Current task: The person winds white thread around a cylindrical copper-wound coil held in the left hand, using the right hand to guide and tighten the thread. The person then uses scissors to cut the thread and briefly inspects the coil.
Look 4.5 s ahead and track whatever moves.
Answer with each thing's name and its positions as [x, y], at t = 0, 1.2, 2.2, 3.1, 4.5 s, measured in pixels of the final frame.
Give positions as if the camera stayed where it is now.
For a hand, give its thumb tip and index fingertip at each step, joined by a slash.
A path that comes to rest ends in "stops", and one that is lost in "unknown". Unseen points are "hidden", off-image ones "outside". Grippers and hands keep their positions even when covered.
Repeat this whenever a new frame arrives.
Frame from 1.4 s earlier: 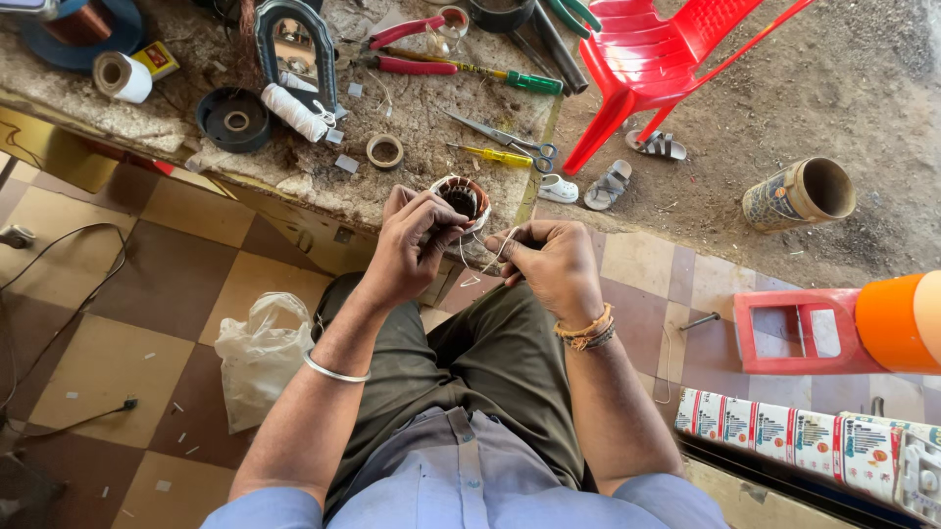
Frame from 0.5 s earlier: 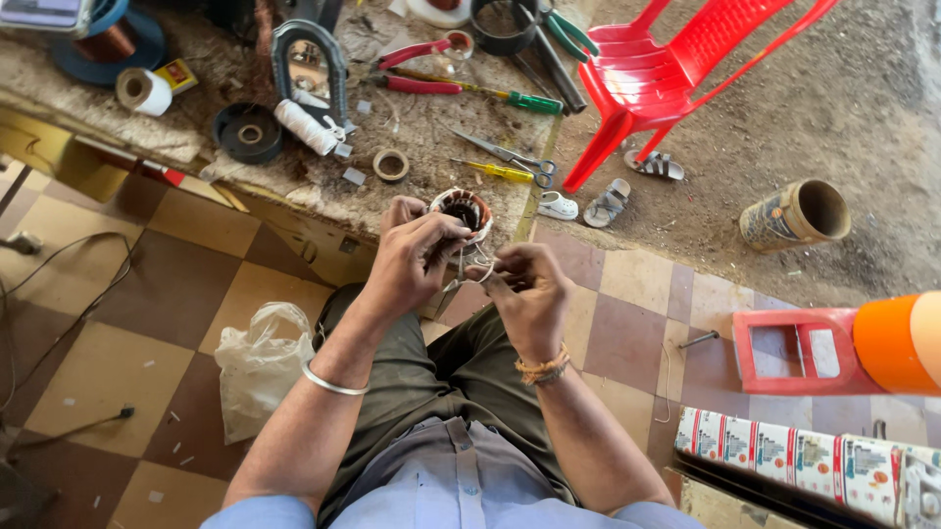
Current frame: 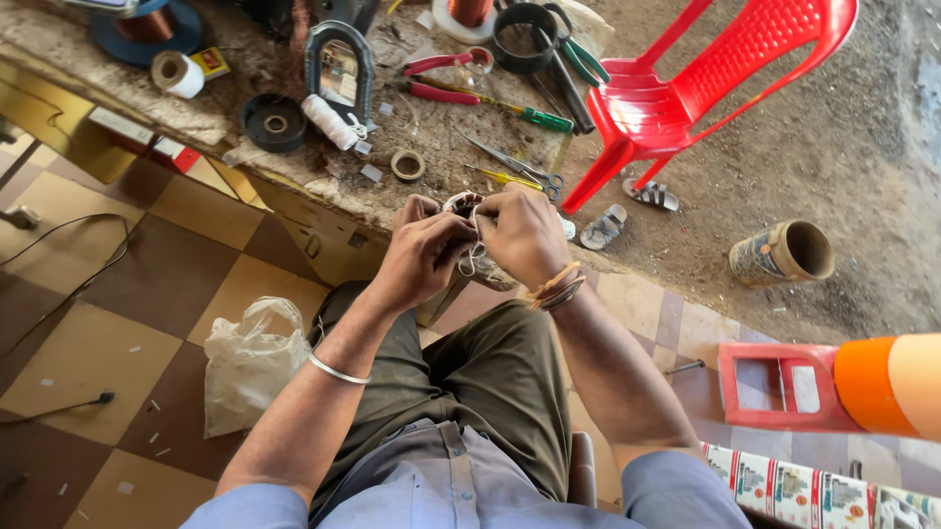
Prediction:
length of white thread: [473, 250] [569, 302] [482, 273] [484, 258] [482, 255]
right hand: [474, 216]/[480, 207] [744, 345]/[738, 354] [480, 301]/[484, 294] [487, 272]/[484, 264] [480, 290]/[482, 267]

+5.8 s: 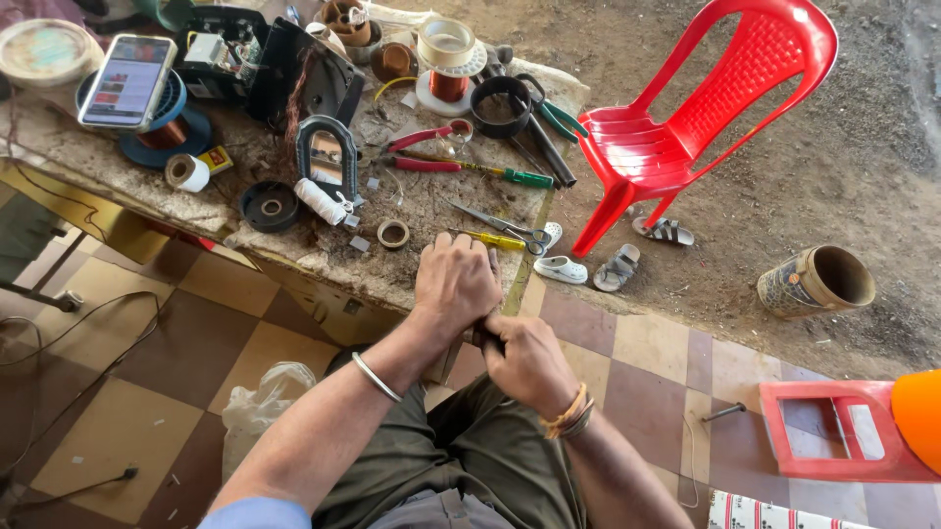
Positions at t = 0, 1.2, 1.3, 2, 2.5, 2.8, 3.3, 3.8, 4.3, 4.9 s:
length of white thread: hidden [468, 316] [462, 321] [481, 333] [552, 385] [545, 368] [504, 347] [484, 334] [485, 333] [473, 315]
left hand: [485, 259]/[473, 267] [435, 310]/[451, 299] [432, 320]/[450, 300] [452, 322]/[454, 306] [450, 317]/[451, 302] [451, 317]/[452, 303] [447, 312]/[458, 299] [444, 314]/[457, 296] [439, 318]/[455, 299] [453, 310]/[447, 260]
right hand: [489, 341]/[482, 330] [479, 332]/[473, 320] [474, 336]/[469, 322] [513, 352]/[514, 344] [672, 477]/[664, 466] [637, 425]/[642, 417] [524, 359]/[533, 350] [506, 334]/[506, 335] [493, 306]/[505, 302] [480, 330]/[483, 325]

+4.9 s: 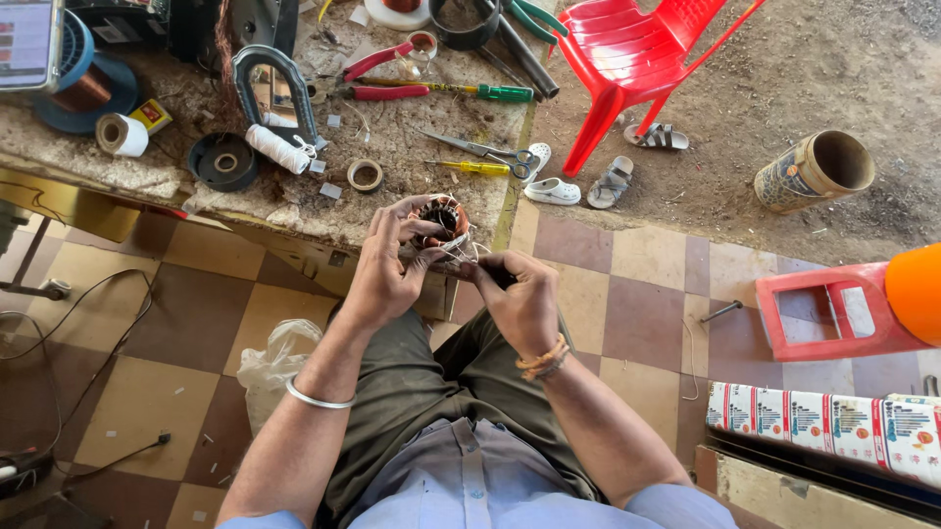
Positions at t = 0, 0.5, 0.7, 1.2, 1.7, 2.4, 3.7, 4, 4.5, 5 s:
length of white thread: [462, 251] [477, 263] [461, 257] [439, 260] [439, 250] [485, 296] [465, 284] [477, 286] [475, 274] [535, 294]
left hand: [441, 249]/[426, 196] [442, 249]/[426, 199] [438, 250]/[427, 199] [440, 249]/[423, 198] [442, 251]/[427, 199] [445, 250]/[450, 237] [453, 254]/[448, 245] [457, 267]/[446, 243] [442, 246]/[439, 234] [444, 245]/[445, 231]
right hand: [471, 266]/[474, 261] [515, 267]/[516, 257] [488, 274]/[487, 259] [452, 230]/[427, 211] [456, 189]/[450, 179] [510, 363]/[503, 358] [473, 313]/[467, 326] [516, 325]/[495, 338] [535, 333]/[526, 346] [615, 344]/[617, 337]

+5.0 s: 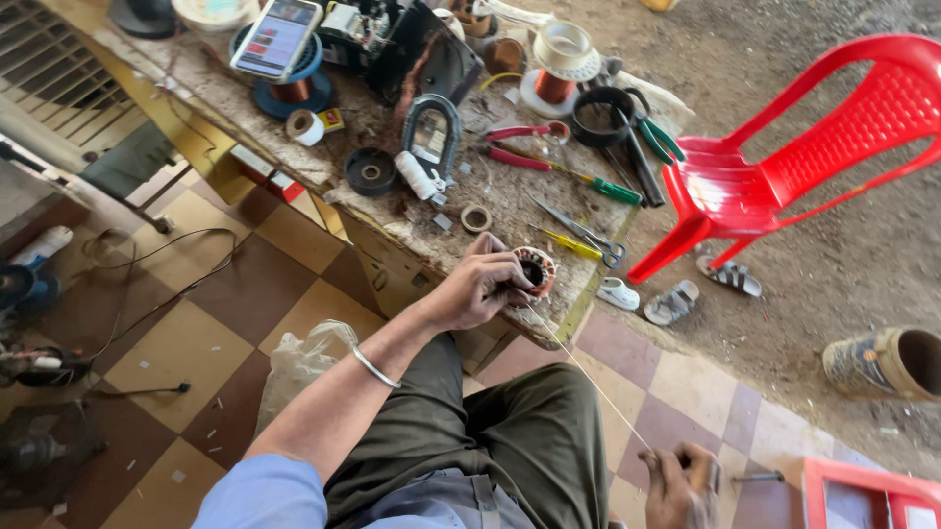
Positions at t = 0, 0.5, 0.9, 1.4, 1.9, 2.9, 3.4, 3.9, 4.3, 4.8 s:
length of white thread: [588, 378] [551, 388] [538, 326] [529, 318] [551, 307] [548, 304] [539, 320] [556, 336] [547, 307] [538, 286]
left hand: [522, 301]/[528, 289] [519, 303]/[522, 288] [517, 299]/[524, 288] [521, 301]/[525, 289] [510, 296]/[532, 259] [525, 298]/[530, 236] [528, 300]/[525, 240] stops
right hand: [650, 460]/[654, 453] [586, 489]/[586, 505] [632, 362]/[614, 386] [581, 297]/[572, 313] [574, 302]/[564, 284] [534, 314]/[536, 306] [566, 329]/[544, 286] [571, 355]/[578, 346] [569, 294]/[590, 292] [552, 258]/[540, 254]

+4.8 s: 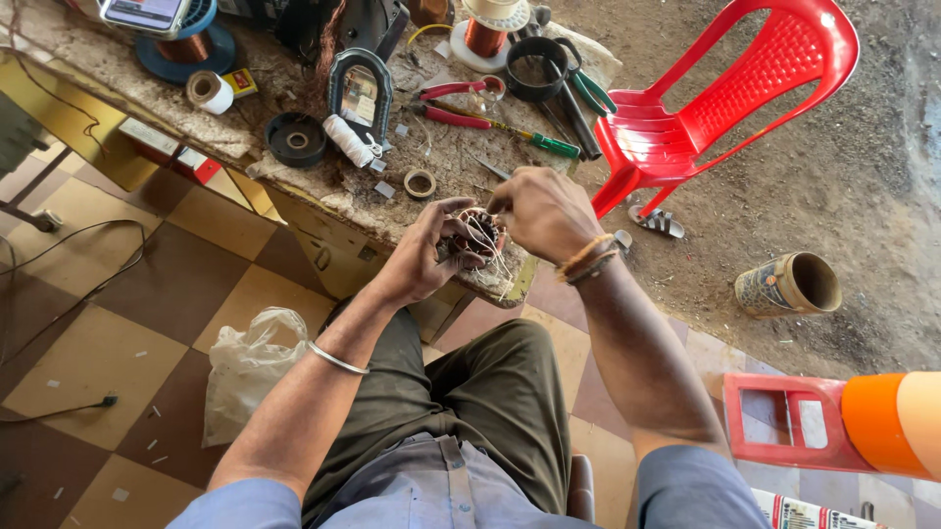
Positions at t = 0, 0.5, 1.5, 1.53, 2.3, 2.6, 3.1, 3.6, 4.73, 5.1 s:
length of white thread: [490, 247] [482, 245] [480, 272] [479, 273] [514, 261] [505, 264] [496, 269] [531, 264] [486, 275] [490, 266]
left hand: [479, 263]/[469, 200] [480, 261]/[476, 196] [475, 266]/[485, 244] [475, 266]/[484, 244] [478, 267]/[483, 240] [476, 264]/[476, 249] stops
right hand: [501, 218]/[488, 214] [493, 218]/[496, 208] [471, 290]/[484, 274] [467, 290]/[479, 275] [551, 274]/[536, 285] [546, 199]/[529, 220] [501, 274]/[512, 269] [600, 287]/[583, 294] [479, 308]/[483, 299] [501, 276]/[508, 265]

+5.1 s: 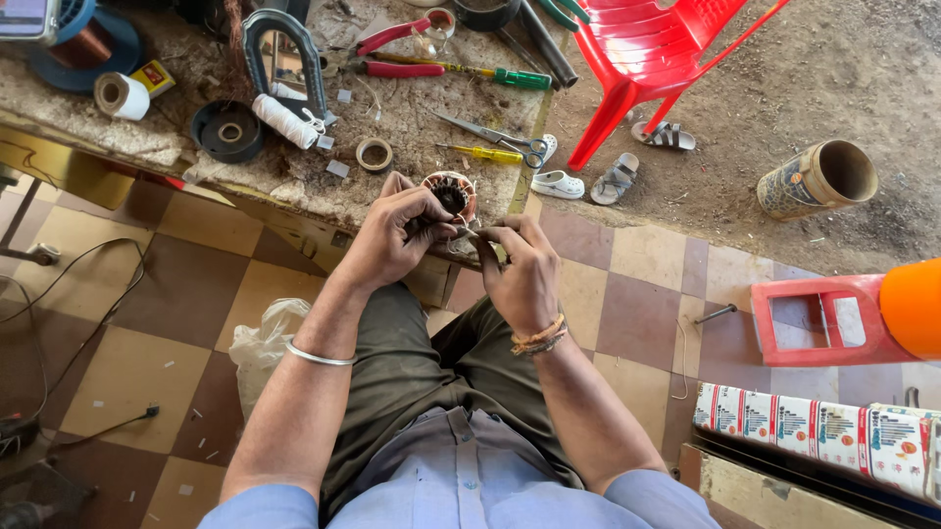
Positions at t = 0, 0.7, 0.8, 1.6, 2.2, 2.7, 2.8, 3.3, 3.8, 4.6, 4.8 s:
length of white thread: [466, 232] [476, 241] [467, 228] [458, 245] [473, 243] [468, 233] [459, 245] [462, 243] [455, 261] stops
right hand: [480, 241]/[484, 227] [520, 215]/[507, 223] [488, 236]/[480, 233] [465, 272]/[463, 252] [494, 235]/[490, 230] [487, 245]/[488, 237] [483, 260]/[482, 249] [483, 252]/[484, 245] [491, 238]/[496, 226] [483, 243]/[465, 217] [480, 236]/[468, 219]

